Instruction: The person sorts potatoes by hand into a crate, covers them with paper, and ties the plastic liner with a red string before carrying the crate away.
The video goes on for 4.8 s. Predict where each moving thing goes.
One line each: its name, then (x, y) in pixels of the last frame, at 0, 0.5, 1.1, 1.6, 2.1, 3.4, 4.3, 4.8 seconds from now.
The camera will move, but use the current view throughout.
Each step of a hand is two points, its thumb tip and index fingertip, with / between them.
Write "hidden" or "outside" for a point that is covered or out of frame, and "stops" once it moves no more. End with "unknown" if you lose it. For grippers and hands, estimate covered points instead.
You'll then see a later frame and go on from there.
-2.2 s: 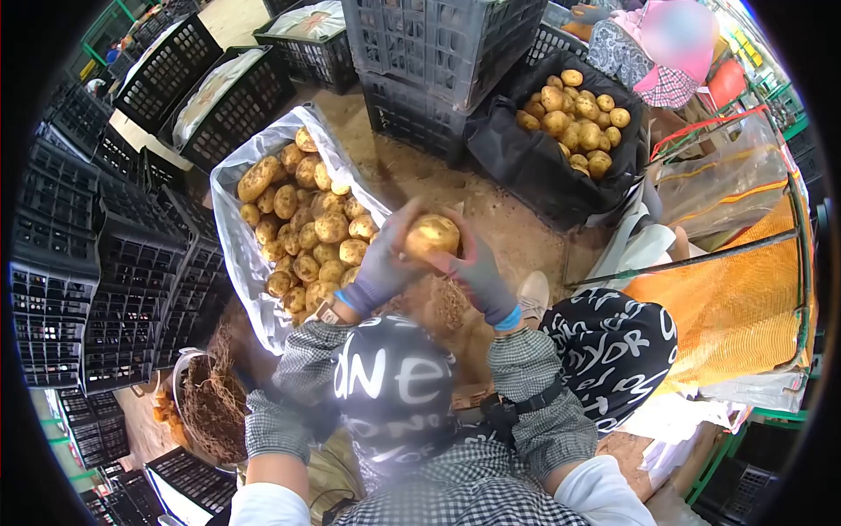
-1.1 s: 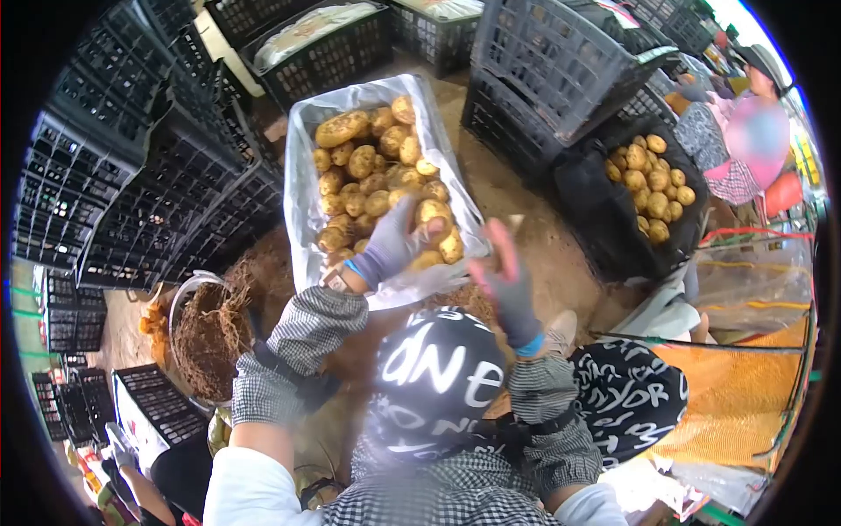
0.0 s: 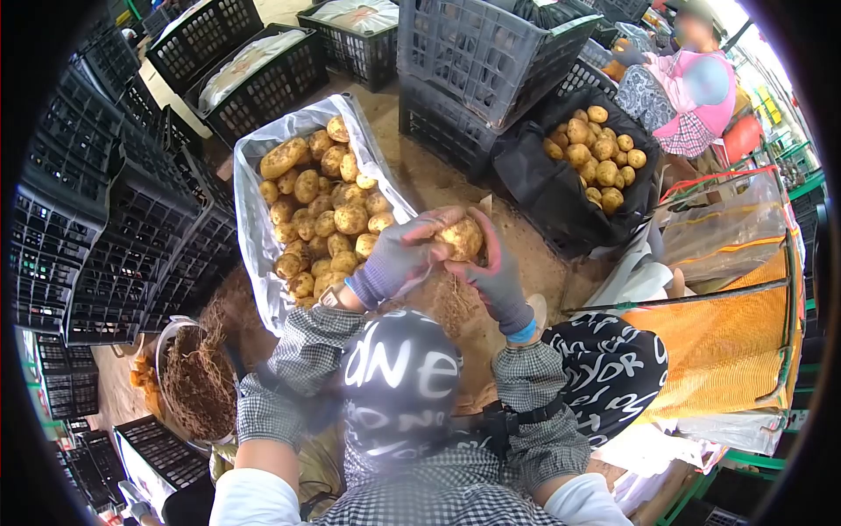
round dirt-speckled potato: (459, 238) (448, 232) (433, 230) (456, 255) hidden hidden hidden hidden
wooden scraper with green cord: (485, 208) (487, 217) (495, 215) (478, 219) (513, 242) (504, 214) (498, 214) (494, 214)
left hand: (448, 256)/(454, 211) (454, 264)/(449, 203) (433, 259)/(435, 213) (441, 252)/(447, 243) (299, 268)/(299, 252) (457, 252)/(458, 213) (469, 273)/(464, 211) (468, 264)/(463, 205)
right hand: (450, 269)/(471, 210) (484, 241)/(490, 206) (459, 255)/(461, 224) (445, 267)/(453, 237) (523, 235)/(517, 218) (467, 255)/(477, 220) (476, 237)/(475, 228) (473, 256)/(475, 230)

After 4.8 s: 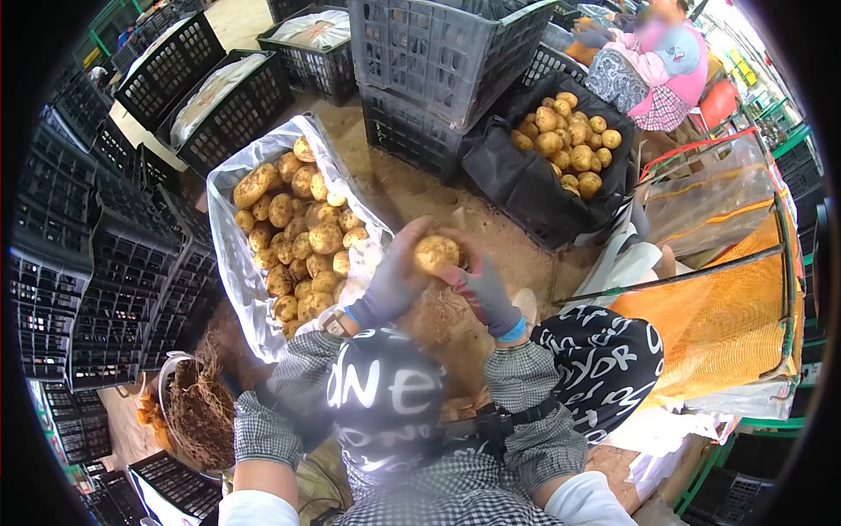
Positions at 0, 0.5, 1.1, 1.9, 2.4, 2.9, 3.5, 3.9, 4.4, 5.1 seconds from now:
round yellow potato: (436, 254) (435, 278) hidden hidden hidden hidden hidden hidden hidden hidden
large dirt-patched potato: hidden (313, 241) (322, 228) (423, 254) (429, 254) (428, 251) (413, 245) (407, 245) (408, 247) (413, 251)
wooden scraper with green cord: (459, 220) (470, 221) (482, 223) (442, 235) (449, 227) (455, 220) (434, 231) (419, 234) stops
left hand: (438, 274)/(425, 215) (417, 269)/(415, 252) (333, 241)/(320, 216) (429, 280)/(423, 224) (408, 255)/(420, 214) (428, 264)/(425, 216) (429, 276)/(411, 210) (409, 276)/(404, 216) (409, 286)/(408, 219) (422, 283)/(417, 224)
right hand: (440, 266)/(442, 238) (432, 284)/(438, 255) (471, 250)/(472, 228) (438, 266)/(423, 241) (440, 276)/(432, 229) (434, 273)/(448, 220) (441, 260)/(436, 227) (438, 257)/(434, 230) stops

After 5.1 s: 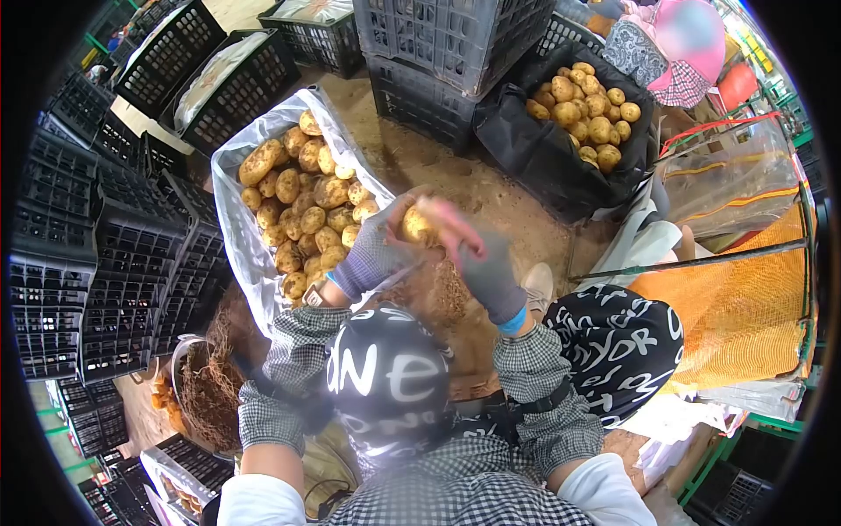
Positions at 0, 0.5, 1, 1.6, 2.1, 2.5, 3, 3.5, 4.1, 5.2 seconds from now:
large dirt-patched potato: (422, 224) (423, 217) (434, 213) (456, 223) hidden hidden hidden hidden hidden hidden
yellow dirt-speckled potato: hidden hidden hidden hidden hidden hidden (380, 217) (417, 213) (433, 223) hidden
wooden scraper with green cord: (426, 206) (453, 198) (460, 242) (498, 183) (540, 224) (508, 222) (408, 169) (459, 179) (449, 174) (555, 176)
left hand: (431, 257)/(426, 194) (407, 225)/(422, 191) (412, 213)/(421, 180) (439, 219)/(445, 187) (324, 247)/(326, 242) (318, 217)/(302, 204) (360, 217)/(379, 189) (415, 244)/(417, 190) (439, 261)/(436, 189) (338, 238)/(338, 224)
right hand: (451, 231)/(440, 204) (459, 232)/(455, 203) (458, 230)/(458, 205) (442, 241)/(479, 190) (549, 202)/(547, 186) (507, 223)/(503, 209) (377, 241)/(394, 191) (426, 238)/(443, 193) (442, 223)/(444, 190) (553, 178)/(547, 167)

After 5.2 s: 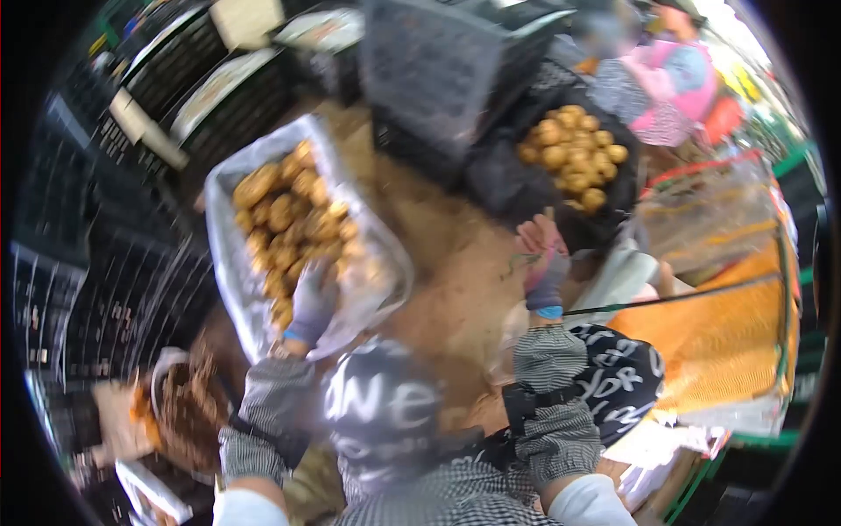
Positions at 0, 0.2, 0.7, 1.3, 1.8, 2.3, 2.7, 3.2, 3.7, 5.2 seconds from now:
wooden scraper with green cord: (547, 224) (461, 273) (444, 238) (424, 198) (551, 219) (549, 221) (545, 315) (518, 453) (523, 454) hidden
potato crate with white liner: (300, 234) (299, 241) (294, 240) (456, 508) stops
potato crate with black liner: (559, 164) (559, 164) (559, 164) (559, 164) (550, 173) (551, 176) (506, 245) (496, 376) (498, 400) (544, 513)
wooden stool with gray cushion: hidden hidden hidden hidden (398, 443) (327, 284) stops
black crate liner: (539, 181) (539, 181) (539, 181) (539, 181) (532, 180) (536, 189) (496, 256) (496, 377) (496, 401) (543, 509)
left hand: (333, 275)/(334, 261) (275, 321)/(256, 302) (250, 321)/(235, 305) (402, 383)/(402, 369) (392, 399)/(394, 402) (237, 313)/(240, 302) (362, 393)/(359, 352) (470, 475)/(470, 464) (473, 476)/(472, 471) outside
right hand: (545, 226)/(539, 214) (452, 273)/(452, 261) (378, 249)/(380, 240) (438, 203)/(430, 199) (545, 204)/(550, 195) (542, 203)/(545, 208) (484, 322)/(483, 317) (524, 472)/(516, 461) (522, 474)/(521, 465) (637, 490)/(649, 489)

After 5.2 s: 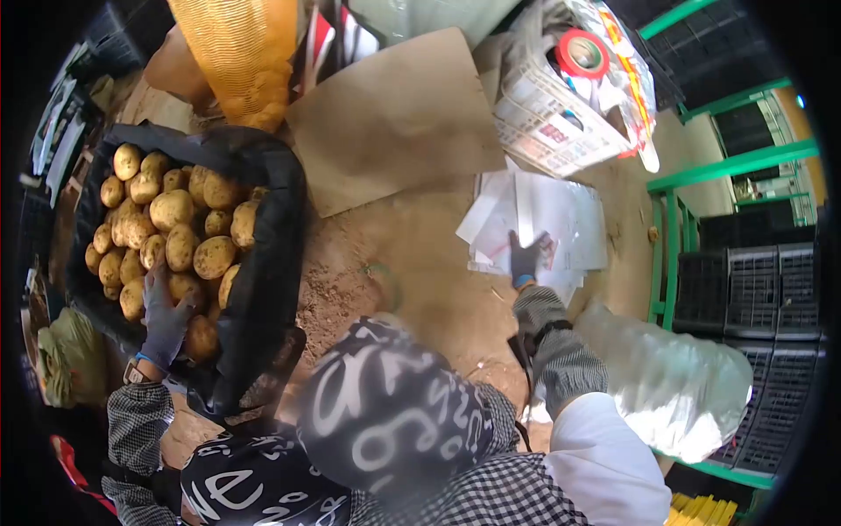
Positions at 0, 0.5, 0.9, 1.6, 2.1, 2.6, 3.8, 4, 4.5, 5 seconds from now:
white paper sheet marked 32: (552, 221) (591, 217) outside (138, 268) (126, 267) stops
black crate liner: (191, 256) (191, 256) (191, 256) (191, 256) (180, 261) (148, 262) (154, 277) (106, 346) (172, 286) (89, 323)
left hand: (195, 292)/(163, 250) (149, 310)/(121, 278) (132, 313)/(123, 299) (105, 337)/(75, 326) (147, 381)/(164, 363) (51, 370)/(54, 353) (92, 389)/(85, 377) (85, 417)/(75, 380) (208, 409)/(160, 326) (168, 294)/(176, 297)
right hand: (507, 236)/(540, 233) (531, 237)/(553, 224) (531, 339)/(553, 301) (238, 203)/(213, 228) (253, 148)/(252, 132) (137, 91)/(160, 89) (136, 103)/(137, 98) (145, 121)/(141, 119) (270, 368)/(283, 365) (158, 255)/(199, 267)

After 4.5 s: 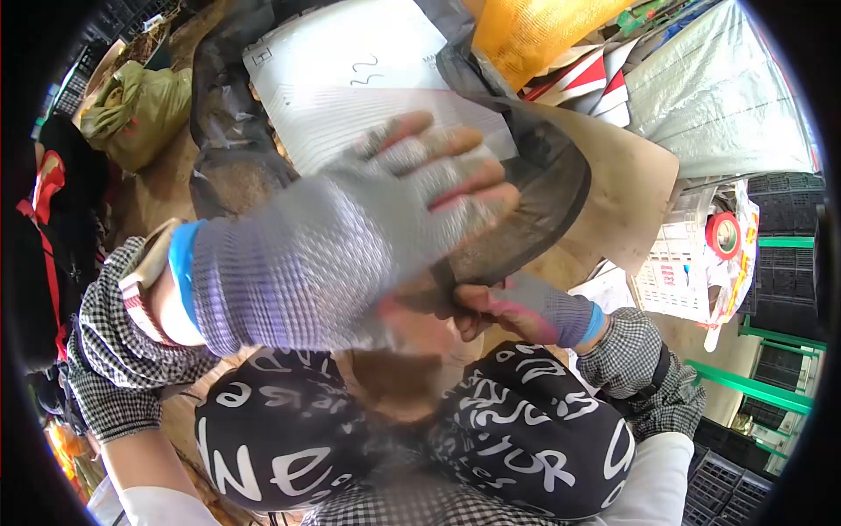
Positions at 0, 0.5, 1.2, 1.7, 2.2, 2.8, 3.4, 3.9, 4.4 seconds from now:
black crate liner: (394, 145) (352, 67) (337, 90) (347, 95) (330, 86) (335, 93) (330, 89) (283, 89) (279, 97)
red string: hidden hidden (410, 54) (410, 54) (410, 54) (410, 54) (430, 66) (345, 63) (393, 89)
left hand: (449, 312)/(500, 188) (523, 172)/(525, 182) outside outside (251, 22)/(262, 5) (317, 3)/(342, 21) (295, 37)/(321, 32) (353, 128)/(359, 107) (338, 119)/(343, 110)
right hand: (480, 308)/(463, 310) (589, 150)/(599, 198) outside outside outside (320, 16)/(319, 32) outside/(483, 66) unknown

